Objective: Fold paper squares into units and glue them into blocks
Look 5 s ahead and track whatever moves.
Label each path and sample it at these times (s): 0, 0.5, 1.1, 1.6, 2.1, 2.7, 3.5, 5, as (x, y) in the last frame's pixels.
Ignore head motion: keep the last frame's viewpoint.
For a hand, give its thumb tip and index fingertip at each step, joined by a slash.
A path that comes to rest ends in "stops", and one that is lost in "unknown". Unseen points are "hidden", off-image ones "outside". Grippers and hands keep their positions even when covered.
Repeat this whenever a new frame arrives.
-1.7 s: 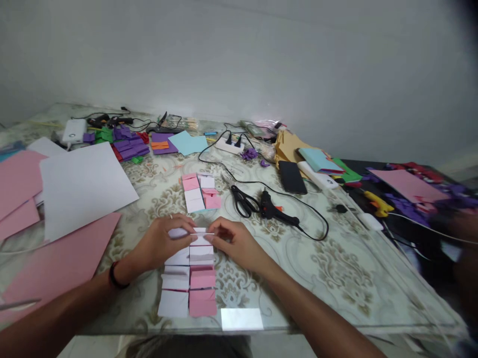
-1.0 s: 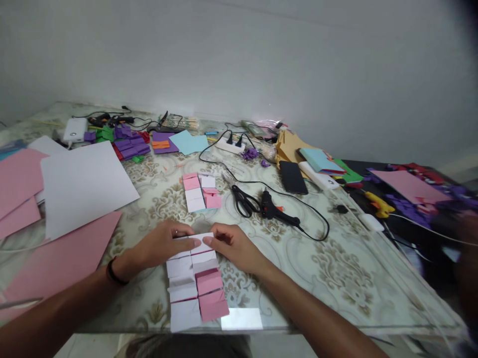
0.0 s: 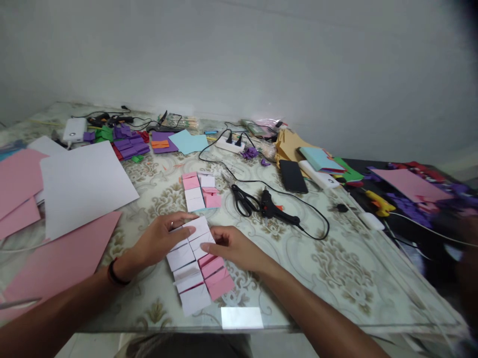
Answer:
pink and white folded paper block assembly: (197, 262) (199, 269) (200, 270) (198, 248) (196, 254) (197, 257) (196, 243) (196, 260)
left hand: (196, 228)/(198, 223) (196, 230)/(201, 223) (197, 232)/(206, 234) (183, 218)/(193, 218) (196, 240)/(191, 233) (196, 242)/(203, 219) (193, 230)/(187, 207) (200, 251)/(196, 218)
right hand: (200, 246)/(204, 249) (199, 261)/(198, 255) (199, 263)/(201, 260) (212, 247)/(202, 234) (199, 248)/(204, 245) (202, 238)/(212, 247) (205, 236)/(203, 234) (205, 230)/(211, 246)

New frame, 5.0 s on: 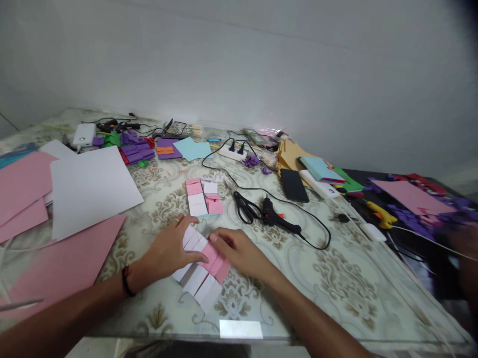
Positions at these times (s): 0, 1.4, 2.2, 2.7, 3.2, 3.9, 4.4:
pink and white folded paper block assembly: (199, 266) (209, 271) (209, 272) (209, 272) (209, 275) (206, 264) (205, 260)
left hand: (203, 257)/(199, 223) (199, 234)/(181, 244) (199, 235)/(186, 245) (198, 237)/(198, 238) (199, 239)/(196, 243) (196, 230)/(196, 231) (197, 226)/(182, 239)
right hand: (209, 235)/(214, 251) (205, 243)/(219, 254) (204, 245)/(224, 255) (204, 246)/(224, 257) (202, 250)/(220, 259) (209, 240)/(218, 254) (210, 239)/(221, 251)

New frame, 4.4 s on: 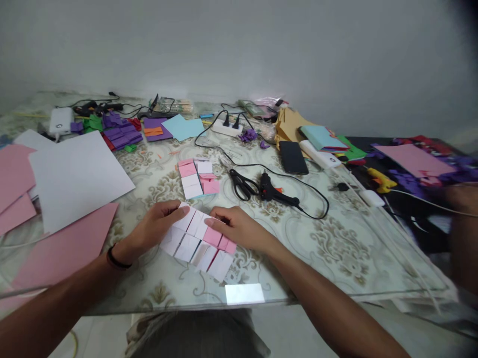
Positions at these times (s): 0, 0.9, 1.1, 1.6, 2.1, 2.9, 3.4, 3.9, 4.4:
pink and white folded paper block assembly: (201, 241) (203, 230) (203, 235) (201, 232) (203, 239) (204, 240) (205, 239) (204, 233) (204, 235)
left hand: (190, 208)/(176, 222) (190, 211)/(188, 220) (197, 220)/(189, 229) (193, 215)/(191, 211) (194, 221)/(194, 222) (194, 220)/(195, 223) (193, 216)/(195, 215) (197, 227)/(198, 210) (196, 233)/(204, 210)
right hand: (205, 220)/(217, 230) (210, 215)/(225, 220) (208, 219)/(226, 222) (210, 217)/(212, 216) (213, 219)/(209, 219) (216, 222)/(210, 220) (214, 217)/(210, 219) (215, 214)/(209, 212) (203, 220)/(205, 210)

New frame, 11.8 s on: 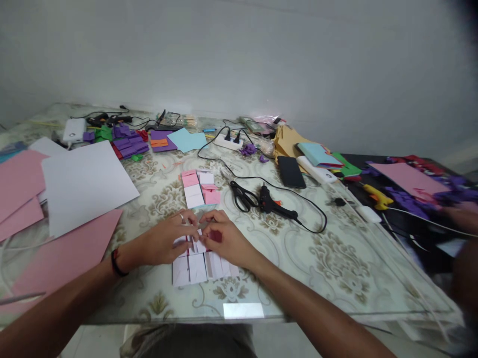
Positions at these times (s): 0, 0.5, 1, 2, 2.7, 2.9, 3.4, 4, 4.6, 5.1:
pink and white folded paper block assembly: (204, 255) (204, 254) (206, 252) (206, 250) (203, 243) stops
left hand: (191, 240)/(200, 244) (189, 241)/(194, 249) (180, 242)/(190, 244) (196, 247)/(198, 253) (192, 236)/(194, 240) (190, 238)/(194, 240) (190, 239)/(196, 240) (192, 238)/(195, 243) (193, 236)/(203, 223) (191, 234)/(200, 220)
right hand: (201, 238)/(203, 243) (207, 239)/(208, 242) (213, 236)/(216, 237) (208, 243)/(209, 238) (205, 236)/(201, 232) (205, 235)/(203, 233) (203, 235)/(205, 232) (204, 240)/(207, 240) (204, 242)/(202, 222) (204, 239)/(204, 220)

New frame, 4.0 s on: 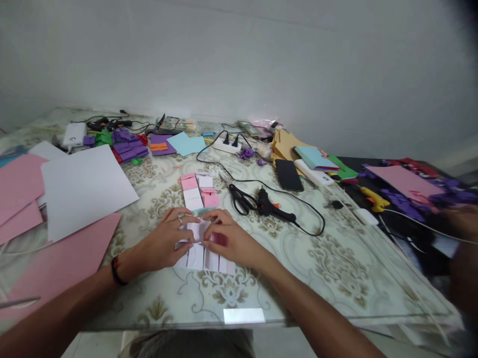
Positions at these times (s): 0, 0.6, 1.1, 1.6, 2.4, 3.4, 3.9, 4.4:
left hand: (191, 241)/(194, 246) (193, 240)/(202, 226) (190, 238)/(199, 223) (187, 239)/(200, 229) (193, 239)/(200, 235) (186, 222)/(190, 214) (192, 246)/(203, 223) (185, 244)/(203, 228)
right hand: (203, 243)/(206, 243) (203, 245)/(201, 226) (203, 242)/(204, 223) (203, 245)/(202, 230) (202, 245)/(200, 232) (208, 230)/(204, 224) (206, 248)/(205, 229) (205, 235)/(206, 231)

